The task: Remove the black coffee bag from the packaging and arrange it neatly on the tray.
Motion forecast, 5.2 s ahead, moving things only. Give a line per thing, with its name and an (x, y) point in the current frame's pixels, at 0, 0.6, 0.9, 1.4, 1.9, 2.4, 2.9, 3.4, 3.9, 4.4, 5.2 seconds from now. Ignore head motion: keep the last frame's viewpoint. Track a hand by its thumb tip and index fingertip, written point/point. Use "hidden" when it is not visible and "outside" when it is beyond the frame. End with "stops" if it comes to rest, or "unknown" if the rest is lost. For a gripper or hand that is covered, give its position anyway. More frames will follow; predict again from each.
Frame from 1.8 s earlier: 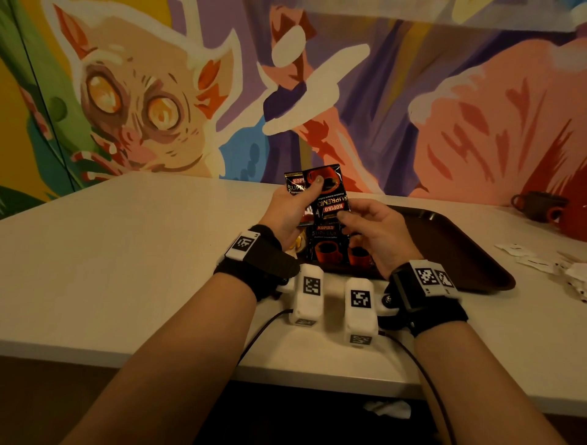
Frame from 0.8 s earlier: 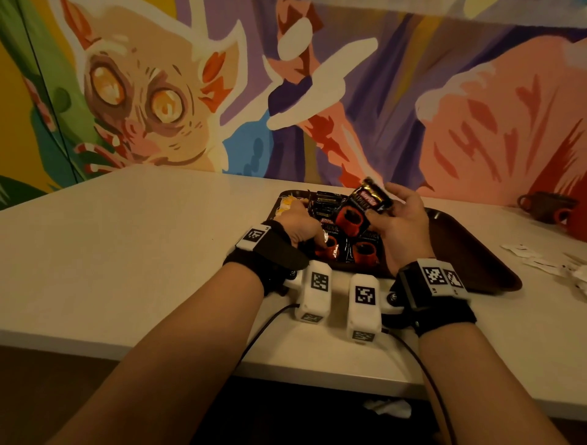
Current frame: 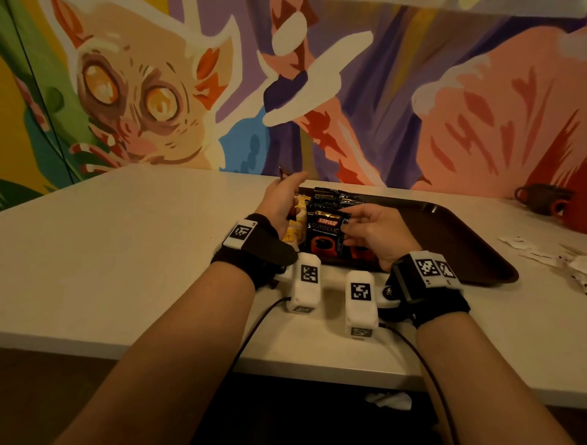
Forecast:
black Kopiko coffee sachet: (284, 175) (292, 175) (309, 179) (385, 197) (376, 232) (353, 235) stops
left hand: (307, 175)/(304, 181) (255, 137)/(317, 157) (292, 142)/(324, 163) (360, 192)/(334, 167) (356, 236)/(315, 182) (324, 221)/(324, 204) (315, 230)/(328, 207) (315, 177)/(334, 199) (303, 165)/(315, 199) (307, 157)/(320, 190) (315, 150)/(318, 190)
right hand: (342, 227)/(337, 212) (352, 211)/(351, 192) (350, 193)/(347, 194) (389, 203)/(393, 197) (385, 231)/(381, 228) (365, 236)/(362, 234) (355, 236)/(355, 225) (381, 201)/(365, 217) (386, 185)/(370, 218) (380, 178)/(363, 214) (371, 169)/(361, 206)

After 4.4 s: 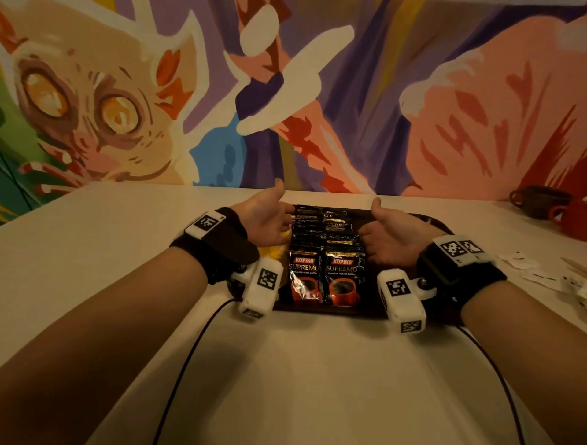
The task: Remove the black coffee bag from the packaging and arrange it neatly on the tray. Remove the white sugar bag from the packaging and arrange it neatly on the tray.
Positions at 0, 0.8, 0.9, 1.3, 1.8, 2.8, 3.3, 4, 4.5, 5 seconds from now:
bunch of white sugar packets: outside outside outside outside outside outside outside (536, 291) (495, 281) (485, 279)
left hand: (283, 182)/(302, 215) (294, 170)/(300, 211) (292, 168)/(298, 209) (291, 172)/(295, 214) (293, 171)/(298, 216) (232, 269)/(227, 263) (189, 232)/(187, 222) (496, 249)/(488, 249) (490, 262)/(474, 272) (491, 251)/(499, 267)
right hand: (367, 202)/(351, 239) (357, 190)/(348, 227) (357, 188)/(347, 227) (354, 183)/(350, 221) (350, 183)/(346, 222) (379, 235)/(374, 238) (379, 224)/(375, 225) outside (508, 262)/(504, 256) (475, 293)/(465, 260)

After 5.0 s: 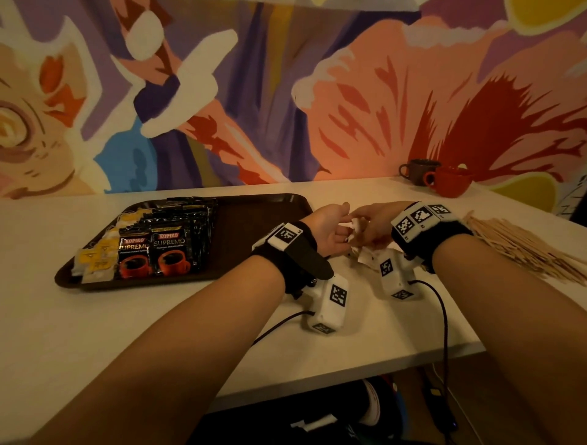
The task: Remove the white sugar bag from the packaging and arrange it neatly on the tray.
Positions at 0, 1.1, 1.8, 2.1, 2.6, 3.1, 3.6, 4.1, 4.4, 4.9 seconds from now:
dark brown tray: (202, 239) (205, 262) (211, 267) stops
bunch of white sugar packets: (356, 233) (293, 195) (248, 203) (238, 197) (234, 200) (234, 196) (184, 138) (161, 123) (164, 130) (167, 133)
white sugar packet: hidden hidden hidden hidden hidden (275, 187) (272, 204) (255, 222) (250, 223) (241, 219)
left hand: (348, 207)/(359, 220) (319, 257)/(325, 278) (251, 158)/(284, 187) (249, 185)/(264, 183) (254, 188)/(261, 177) (244, 187)/(252, 180) (201, 134)/(209, 126) (179, 120)/(191, 115) (189, 127)/(199, 123) (194, 130)/(200, 124)
right hand: (348, 245)/(345, 222) (308, 178)/(313, 185) (262, 180)/(259, 195) (264, 203)/(256, 198) (256, 201)/(253, 196) (280, 185)/(276, 181) (276, 198)/(271, 186) (262, 211)/(253, 208) (260, 214)/(249, 217) (242, 143)/(239, 151)

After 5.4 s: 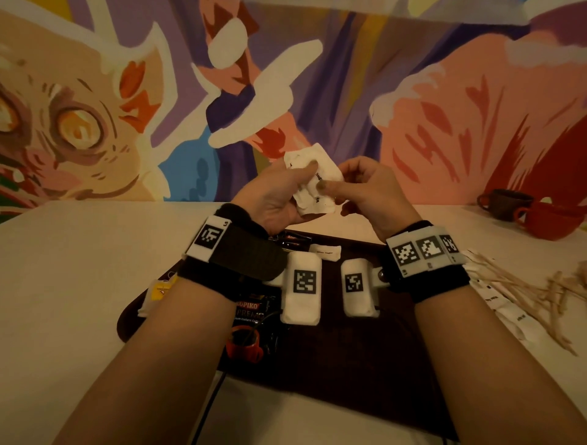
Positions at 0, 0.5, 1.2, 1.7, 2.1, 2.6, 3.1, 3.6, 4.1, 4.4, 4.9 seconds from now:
bunch of white sugar packets: (312, 178) (303, 184) (298, 174) (302, 175) (301, 175) (301, 176) (307, 183) (302, 182) (297, 176) (295, 171) (289, 168)
white sugar packet: (320, 188) (351, 184) (348, 253) (348, 254) (339, 254) (340, 253) (348, 253) stops
white sugar packet: hidden hidden hidden hidden hidden hidden (313, 193) (317, 197) (343, 207) (336, 249) (324, 252)
left hand: (314, 164)/(320, 158) (296, 172)/(305, 167) (291, 163)/(297, 163) (295, 165)/(299, 164) (295, 164)/(299, 164) (295, 164)/(300, 164) (309, 178)/(311, 165) (308, 185)/(309, 165) (298, 187)/(297, 162) (296, 179)/(294, 156) (291, 176)/(291, 153)
right hand: (317, 185)/(332, 176) (358, 191)/(360, 187) (359, 252)/(363, 246) (359, 253)/(369, 247) (341, 244)/(340, 249) (343, 246)/(343, 249) (328, 180)/(330, 187) (330, 196)/(332, 185) (351, 209)/(346, 194) (339, 239)/(336, 233) (322, 248)/(322, 242)

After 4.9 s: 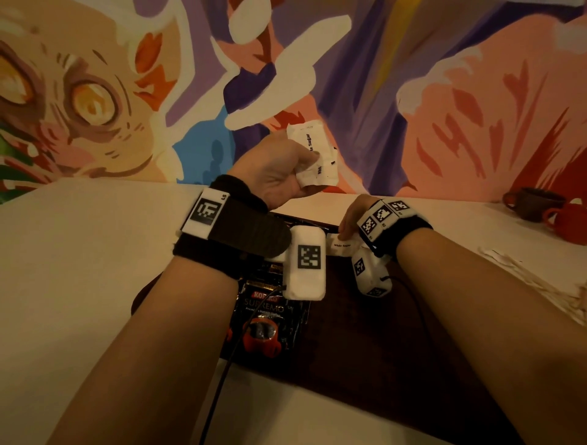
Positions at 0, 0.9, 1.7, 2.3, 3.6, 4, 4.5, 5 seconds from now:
bunch of white sugar packets: (314, 153) (323, 163) (345, 187) (331, 186) (329, 160) (331, 162) (334, 166) (343, 159)
white sugar packet: hidden hidden (356, 172) (369, 169) (370, 253) (370, 254) (376, 253) (376, 253)
left hand: (316, 162)/(317, 138) (326, 170)/(328, 144) (356, 195)/(358, 157) (349, 170)/(348, 164) (330, 147)/(333, 140) (332, 149)/(336, 141) (330, 165)/(342, 144) (345, 162)/(360, 125)
right hand: (340, 240)/(340, 234) (344, 208)/(340, 209) (354, 173)/(355, 162) (371, 180)/(367, 172) (379, 260)/(379, 254) (382, 259)/(379, 254) (371, 201)/(371, 201) (355, 170)/(360, 170)

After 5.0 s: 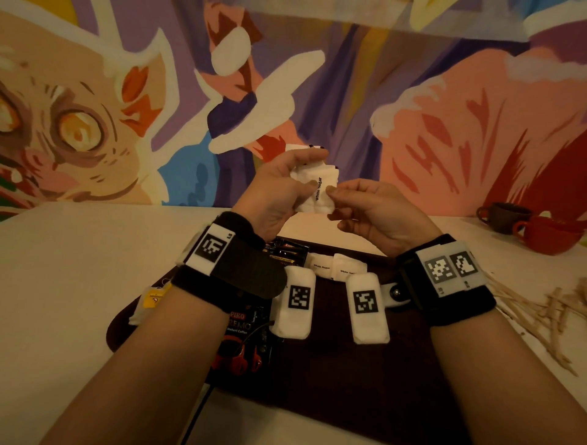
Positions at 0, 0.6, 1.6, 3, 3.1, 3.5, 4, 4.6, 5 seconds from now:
bunch of white sugar packets: (313, 182) (313, 194) (299, 180) (312, 179) (315, 185) (314, 199) (307, 183) stops
white sugar packet: (320, 189) (343, 181) (324, 264) (320, 271) stops
white sugar packet: hidden hidden hidden (316, 181) (319, 187) (341, 200) (344, 200) (352, 239) (349, 274)
left hand: (315, 185)/(327, 152) (324, 174)/(329, 182) (290, 177)/(307, 159) (318, 189)/(310, 154) (324, 196)/(316, 166) (333, 181)/(338, 188) (325, 194)/(324, 182) (310, 181)/(317, 173) (311, 178)/(314, 170)
right hand: (325, 192)/(329, 191) (339, 195)/(344, 184) (343, 270)/(340, 262) (347, 192)/(337, 211) (347, 186)/(336, 205) (345, 204)/(351, 191) (339, 218)/(349, 189) (357, 243)/(364, 242) (359, 282)/(360, 279)

